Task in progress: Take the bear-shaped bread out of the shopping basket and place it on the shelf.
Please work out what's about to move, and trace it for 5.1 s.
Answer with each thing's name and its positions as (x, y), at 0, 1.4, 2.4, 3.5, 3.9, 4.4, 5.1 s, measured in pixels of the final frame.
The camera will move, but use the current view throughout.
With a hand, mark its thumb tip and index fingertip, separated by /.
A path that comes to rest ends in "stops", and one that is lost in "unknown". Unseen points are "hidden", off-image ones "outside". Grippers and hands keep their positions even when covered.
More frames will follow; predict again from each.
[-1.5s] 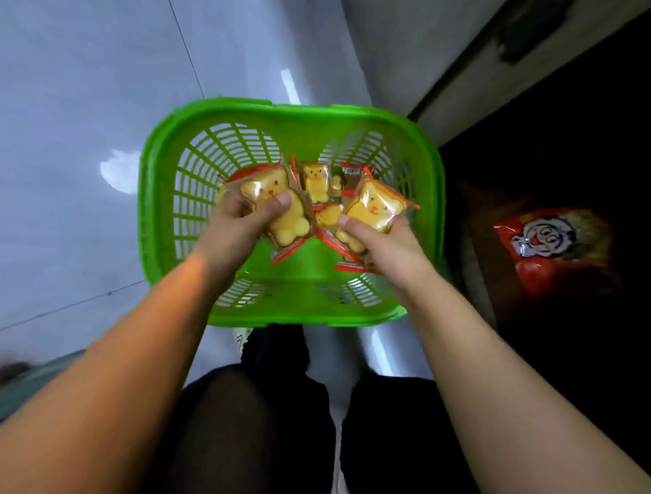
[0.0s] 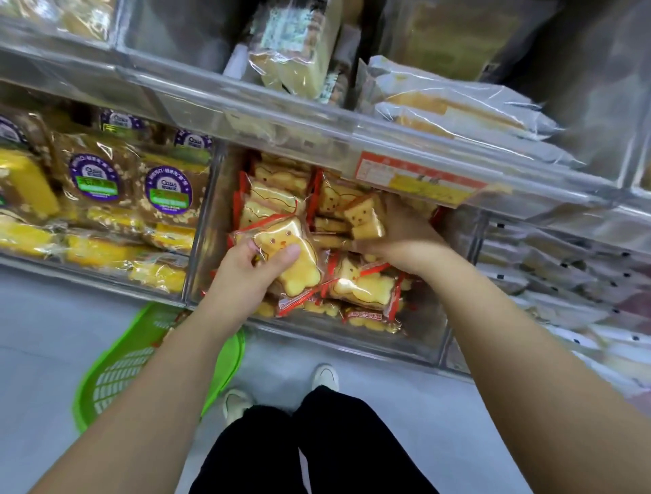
wrapped bear-shaped bread: (287, 257) (259, 243) (271, 254) (248, 248) stops
wrapped bear-shaped bread: (364, 217) (410, 201) stops
wrapped bear-shaped bread: (363, 285) (335, 233) (364, 256) (338, 280) (348, 295) (320, 287) (271, 291)
left hand: (302, 246)/(295, 245) (263, 238)/(265, 239) (264, 239)/(269, 214) (311, 253)/(310, 234) (331, 307)/(342, 275) (303, 274)/(295, 256) (158, 309)/(145, 306)
right hand: (345, 243)/(365, 197) (341, 250)/(355, 224) (376, 266)/(390, 251) (369, 290)/(366, 269) (352, 307)/(360, 273) (336, 289)/(353, 284) (248, 300)/(257, 303)

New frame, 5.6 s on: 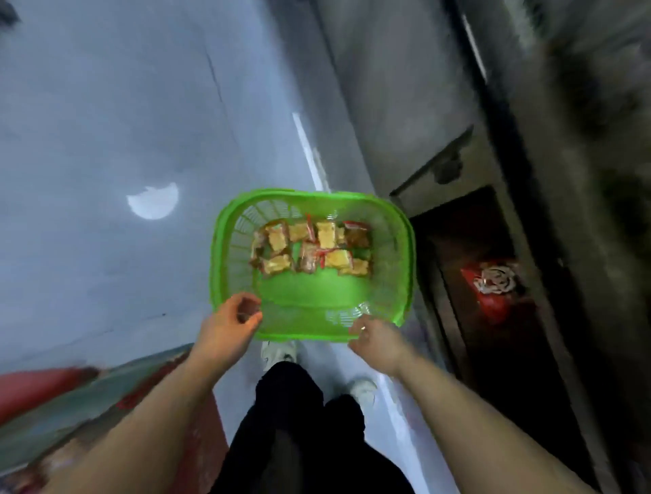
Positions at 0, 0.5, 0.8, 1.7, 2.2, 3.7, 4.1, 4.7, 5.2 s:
wrapped bear-shaped bread: (338, 259) (332, 259) (337, 266) (337, 270) hidden outside hidden outside hidden
wrapped bear-shaped bread: (357, 267) (357, 267) (356, 273) (351, 295) outside outside outside outside outside
wrapped bear-shaped bread: (309, 257) (309, 257) (309, 257) (303, 267) outside outside outside hidden hidden
wrapped bear-shaped bread: (277, 264) (284, 263) (281, 264) (289, 259) hidden hidden hidden hidden hidden
left hand: (259, 314)/(261, 305) (282, 272)/(279, 248) (279, 272)/(270, 250) (312, 265)/(312, 258) unknown
right hand: (350, 341)/(347, 333) (333, 259)/(347, 244) (339, 273)/(343, 257) (327, 274)/(343, 273) unknown

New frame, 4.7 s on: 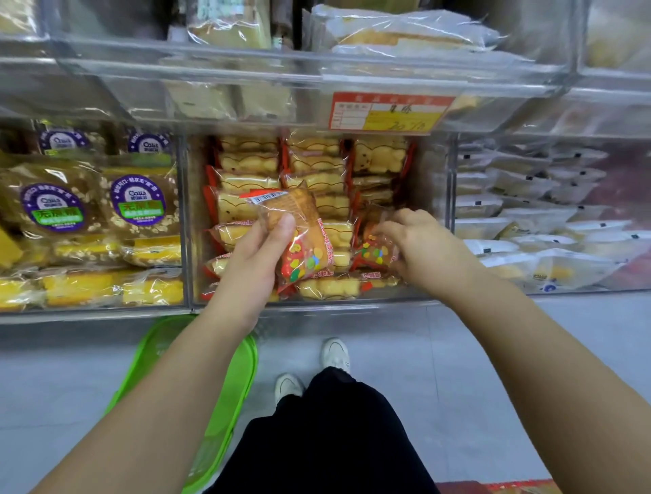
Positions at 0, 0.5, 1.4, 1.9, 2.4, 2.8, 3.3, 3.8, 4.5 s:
wrapped bear-shaped bread: (376, 242) (396, 201) (374, 206) (376, 177) (373, 170) (382, 165) stops
wrapped bear-shaped bread: (298, 234) (301, 235) (300, 232) (291, 204) (336, 242) (334, 250) (379, 187) (376, 188) (372, 185)
wrapped bear-shaped bread: hidden hidden hidden hidden (322, 201) (315, 208) (284, 184) (327, 196) (382, 210)
left hand: (294, 211)/(309, 208) (298, 215)/(311, 210) (299, 214)/(310, 209) (310, 191)/(306, 194) (345, 240)/(316, 158) (309, 220)/(292, 193) (301, 189)/(298, 191) (327, 205)/(316, 186) (340, 183)/(362, 152)
right hand: (390, 255)/(371, 224) (413, 206)/(407, 191) (360, 218)/(375, 169) (388, 180)/(377, 157) (391, 176)/(387, 153) (339, 241)/(365, 230) (413, 202)/(408, 189) (391, 191)/(383, 164) (420, 210)/(408, 193)

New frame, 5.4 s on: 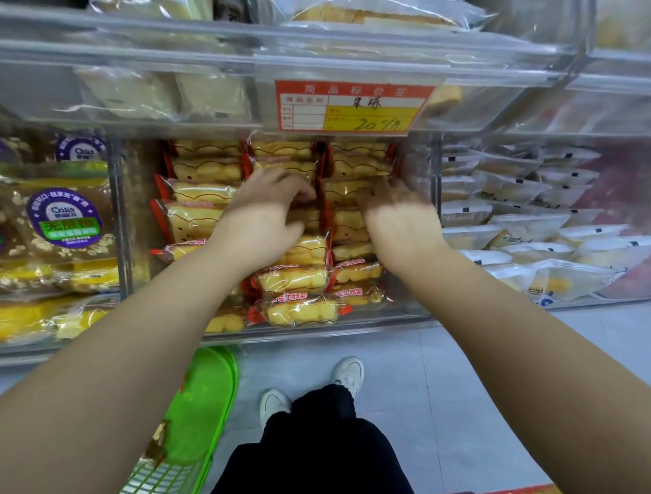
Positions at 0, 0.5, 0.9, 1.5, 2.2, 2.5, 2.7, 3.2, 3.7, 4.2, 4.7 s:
wrapped bear-shaped bread: hidden hidden hidden outside (146, 426) (167, 412) (168, 419) (178, 399) (188, 430) hidden hidden
wrapped bear-shaped bread: hidden hidden hidden (140, 425) (140, 425) (140, 425) (140, 425) (151, 415) (147, 451) outside (198, 290)
wrapped bear-shaped bread: hidden hidden hidden (99, 468) (179, 377) (177, 380) (177, 386) (201, 388) (188, 394) (17, 477) (381, 220)
wrapped bear-shaped bread: hidden hidden hidden hidden (142, 415) (142, 415) (148, 408) (176, 398) (190, 415) outside (346, 253)
left hand: (300, 216)/(312, 187) (317, 189)/(319, 160) (210, 277)/(211, 256) outside (160, 422)/(126, 437) (172, 423)/(145, 413) (178, 414)/(150, 431) (178, 394)/(153, 396) (170, 422)/(151, 439) outside (257, 243)/(203, 220)
right hand: (394, 217)/(372, 190) (391, 202)/(370, 179) (307, 231)/(299, 217) (175, 472)/(168, 464) (176, 389)/(177, 364) (185, 387)/(180, 377) (186, 389)/(175, 378) (211, 393)/(198, 378) (191, 405)/(192, 392) outside/(23, 459) (352, 240)/(365, 212)

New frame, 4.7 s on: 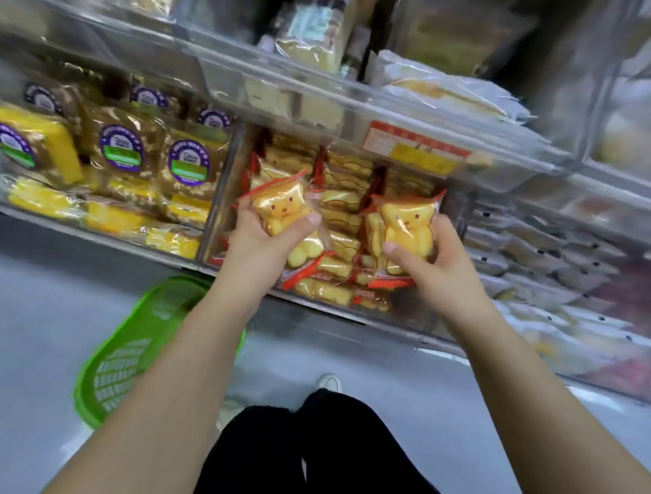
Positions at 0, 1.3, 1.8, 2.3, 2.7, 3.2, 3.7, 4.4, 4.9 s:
wrapped bear-shaped bread: hidden hidden (292, 248) (276, 239) stops
wrapped bear-shaped bread: (288, 222) (300, 216) (284, 210) (341, 237) (337, 235) (383, 239) (398, 261) (381, 258) (381, 258)
wrapped bear-shaped bread: (408, 232) (375, 224) (332, 230) (332, 230) (332, 230) hidden hidden (326, 232) (359, 230)
wrapped bear-shaped bread: (376, 242) (385, 275) (385, 275) (379, 254) (378, 260) (382, 283) (382, 283) (378, 284) (392, 284)
left hand: (317, 218)/(279, 194) (325, 210)/(306, 197) (316, 202)/(255, 180) (348, 219)/(331, 174) (350, 240)/(325, 194) (393, 230)/(355, 223) (362, 251)/(361, 237) (322, 212)/(317, 176) (366, 231)/(359, 192)
right hand: (382, 242)/(398, 224) (359, 226)/(382, 212) (384, 227)/(388, 212) (376, 270)/(392, 238) (385, 268)/(391, 230) (377, 250)/(378, 230) (406, 273)/(398, 246) (403, 275)/(390, 258) (371, 238)/(377, 198)

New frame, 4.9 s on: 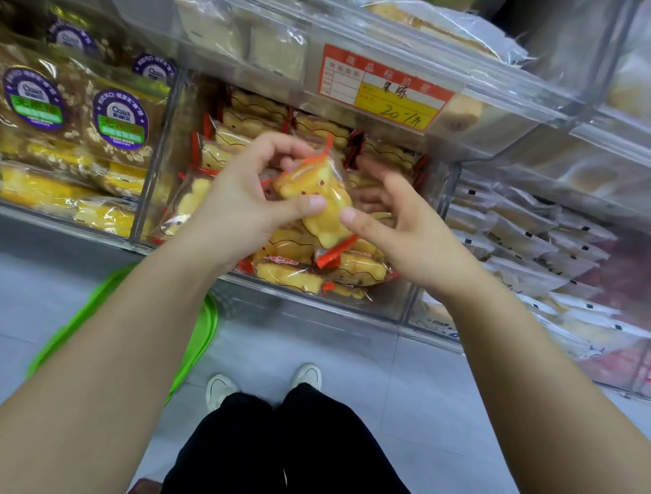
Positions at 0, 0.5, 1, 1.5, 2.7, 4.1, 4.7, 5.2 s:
wrapped bear-shaped bread: (189, 204) (189, 204) (189, 204) (189, 204) (205, 205) (248, 107) (88, 110) hidden
wrapped bear-shaped bread: (320, 201) (362, 272) (356, 291) (353, 280) (353, 280) hidden hidden hidden
left hand: (329, 202)/(320, 152) (328, 238)/(336, 228) (303, 280)/(306, 259) (291, 265)/(327, 245) (210, 226)/(212, 159) (249, 141)/(230, 76) (41, 294)/(13, 280) (115, 398)/(109, 392)
right hand: (336, 212)/(347, 165) (365, 277)/(369, 251) (349, 282)/(347, 262) (381, 262)/(369, 255) (213, 195)/(249, 193) (282, 121)/(283, 118) (41, 245)/(22, 236) (176, 342)/(176, 333)

